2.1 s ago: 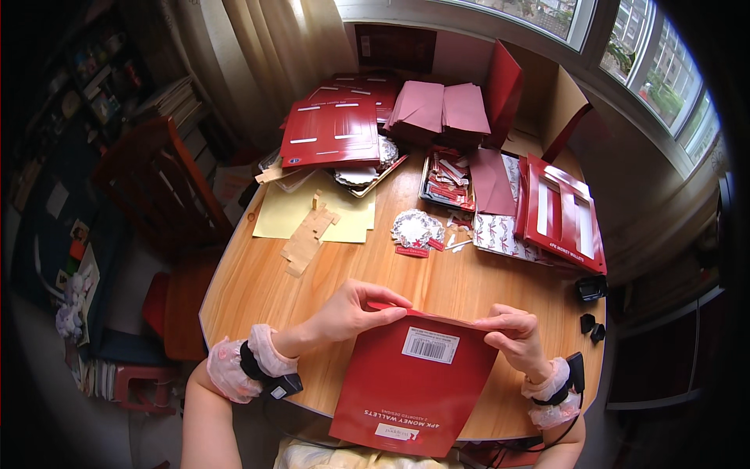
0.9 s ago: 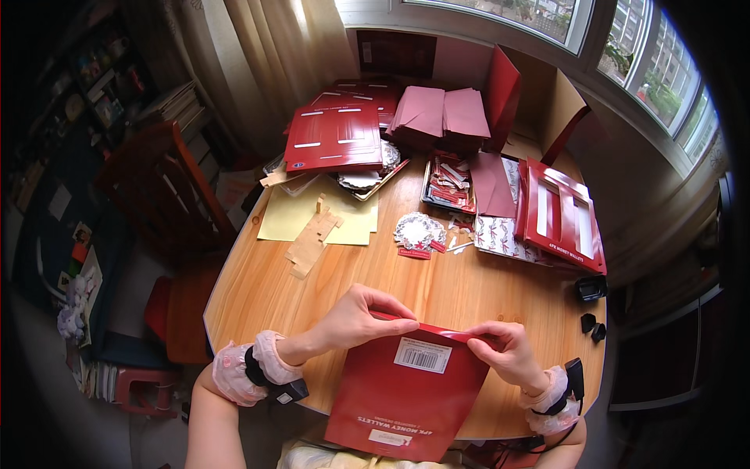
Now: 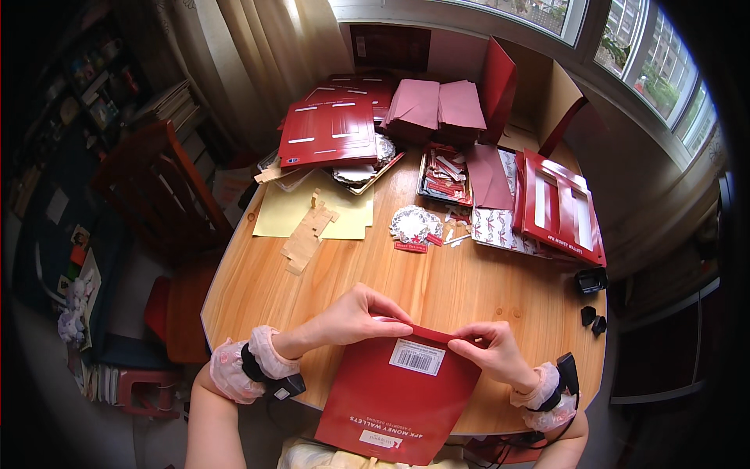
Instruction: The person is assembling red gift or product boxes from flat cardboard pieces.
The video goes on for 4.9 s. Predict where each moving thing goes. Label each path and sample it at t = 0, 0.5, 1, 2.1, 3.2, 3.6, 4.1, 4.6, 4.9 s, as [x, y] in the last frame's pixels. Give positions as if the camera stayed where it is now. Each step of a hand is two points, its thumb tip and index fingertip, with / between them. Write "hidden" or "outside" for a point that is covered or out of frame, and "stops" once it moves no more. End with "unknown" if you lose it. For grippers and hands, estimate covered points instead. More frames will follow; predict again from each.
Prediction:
red cardboard money wallet package: [401, 393] [402, 394] [399, 395] [410, 308] [389, 366] [442, 324] [437, 345] stops
left hand: [408, 331]/[409, 327] [406, 332]/[405, 331] [407, 332]/[401, 335] [353, 241]/[360, 247] [389, 307]/[408, 290] [364, 246]/[377, 234] [392, 290]/[391, 250] [394, 292]/[398, 260] [394, 296]/[400, 266]
right hand: [453, 344]/[448, 343] [454, 343]/[452, 346] [446, 341]/[446, 345] [476, 327]/[468, 307] [450, 337]/[451, 292] [501, 295]/[515, 265] [486, 291]/[491, 255] [490, 300]/[492, 280] [488, 300]/[490, 278]

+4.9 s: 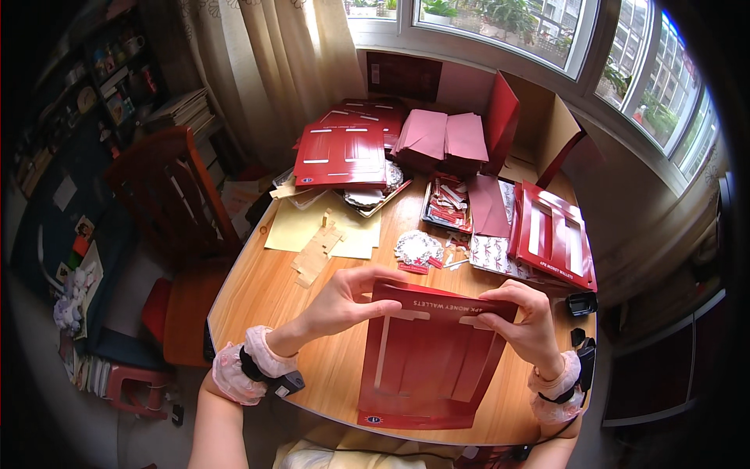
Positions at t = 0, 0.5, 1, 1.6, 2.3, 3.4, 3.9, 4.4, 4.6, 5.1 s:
red cardboard money wallet package: [432, 359] [432, 363] [424, 404] [426, 394] [430, 389] [428, 395] [429, 397] stops
left hand: [398, 310]/[404, 283] [397, 310]/[406, 292] [392, 314]/[400, 322] [401, 341]/[403, 316] [402, 343]/[404, 326] [392, 333]/[396, 348] [393, 334]/[397, 348] [392, 340]/[396, 350] [392, 342]/[390, 351] [389, 336]/[401, 342]
right hand: [482, 317]/[485, 297] [486, 319]/[487, 307] [480, 324]/[473, 331] [457, 351]/[462, 335] [462, 349]/[465, 333] [483, 356]/[488, 338] [482, 336]/[481, 346] [490, 343]/[487, 353] [489, 345]/[488, 351] [492, 352]/[492, 353]

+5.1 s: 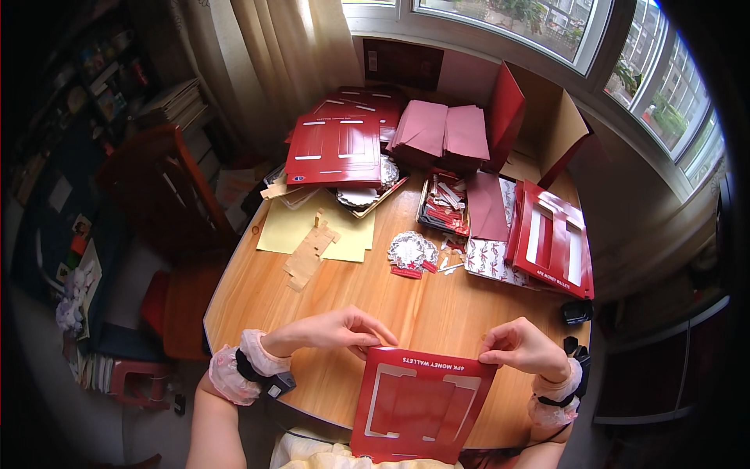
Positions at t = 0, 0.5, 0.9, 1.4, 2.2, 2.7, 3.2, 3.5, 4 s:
red cardboard money wallet package: [421, 406] [421, 407] [421, 408] [421, 410] [416, 411] [413, 407] [409, 401] [404, 402] [402, 404]
left hand: [380, 342]/[392, 346] [391, 363]/[396, 346] [393, 367]/[399, 346] [397, 372]/[408, 354] [398, 376]/[411, 359] [403, 367]/[419, 353] [402, 358]/[414, 345] [404, 351]/[409, 346] [401, 352]/[405, 346]
right hand: [482, 360]/[482, 361] [483, 362]/[479, 358] [469, 382]/[472, 364] [458, 383]/[467, 370] [467, 385]/[467, 367] [455, 371]/[452, 355] [437, 352]/[436, 349] [427, 348]/[426, 345] [440, 352]/[436, 348]

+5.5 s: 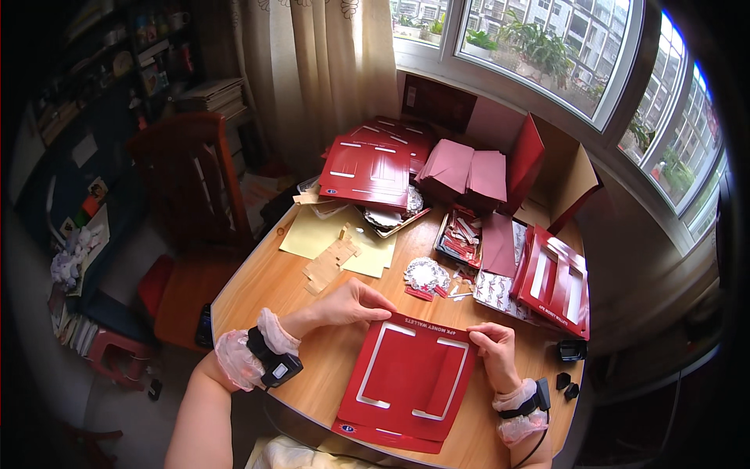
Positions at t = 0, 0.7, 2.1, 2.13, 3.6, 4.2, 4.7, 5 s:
red cardboard money wallet package: [408, 378] [397, 383] [402, 380] [402, 380] [389, 381] [388, 384] stops
left hand: [387, 316]/[394, 310] [396, 323]/[396, 321] [380, 312]/[391, 312] [379, 311]/[391, 312] [391, 323]/[396, 321] stops
right hand: [472, 333]/[468, 331] [462, 339]/[459, 336] [469, 333]/[465, 331] [469, 333]/[465, 331] [452, 344]/[449, 334] [452, 344]/[450, 337] [450, 343]/[445, 341] [457, 341]/[455, 342]

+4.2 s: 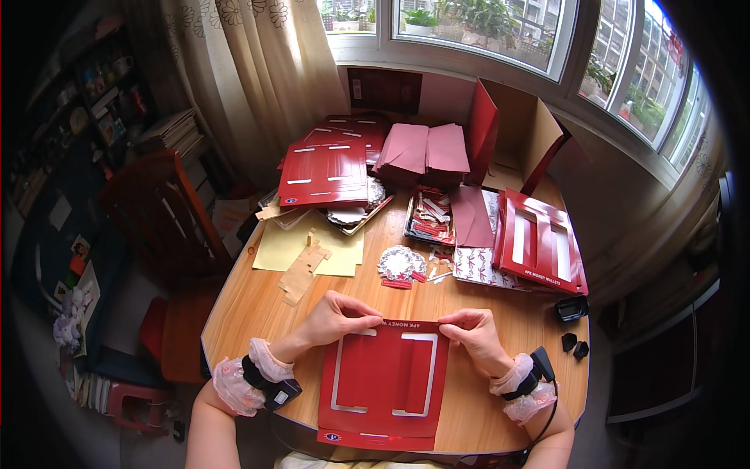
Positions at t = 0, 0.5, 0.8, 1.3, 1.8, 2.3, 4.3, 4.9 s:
red cardboard money wallet package: [384, 380] [384, 385] [383, 383] [384, 384] [386, 380] [390, 389] [400, 362] [402, 379]
left hand: [375, 321]/[380, 318] [377, 322]/[381, 320] [376, 319]/[380, 316] [377, 321]/[381, 319] [377, 318]/[381, 316] [384, 339]/[392, 328] [364, 295]/[370, 291] [379, 320]/[385, 316]
right hand: [441, 328]/[437, 322] [439, 327]/[434, 326] [446, 324]/[444, 325] [440, 328]/[440, 325] [445, 321]/[447, 323] [442, 328]/[438, 328] [460, 306]/[458, 309] [450, 320]/[453, 323]

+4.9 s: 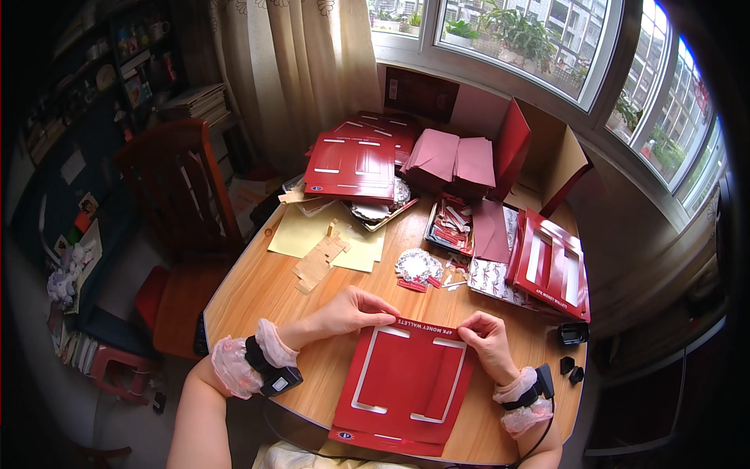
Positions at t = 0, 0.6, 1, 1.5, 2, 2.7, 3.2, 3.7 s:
red cardboard money wallet package: [404, 381] [400, 387] [393, 384] [461, 247] [436, 261] [435, 255] [446, 253] [446, 247]
left hand: [391, 319]/[396, 316] [398, 323]/[402, 323] [392, 318]/[401, 319] [375, 281]/[402, 295] [387, 295]/[400, 301] [382, 286]/[400, 298] [389, 299]/[399, 282] [385, 300]/[393, 280]
right hand: [460, 329]/[462, 331] [460, 329]/[456, 332] [446, 347]/[448, 325] [463, 322]/[460, 320] [494, 304]/[473, 305] [468, 321]/[467, 309] [474, 320]/[472, 317] [465, 326]/[467, 312]

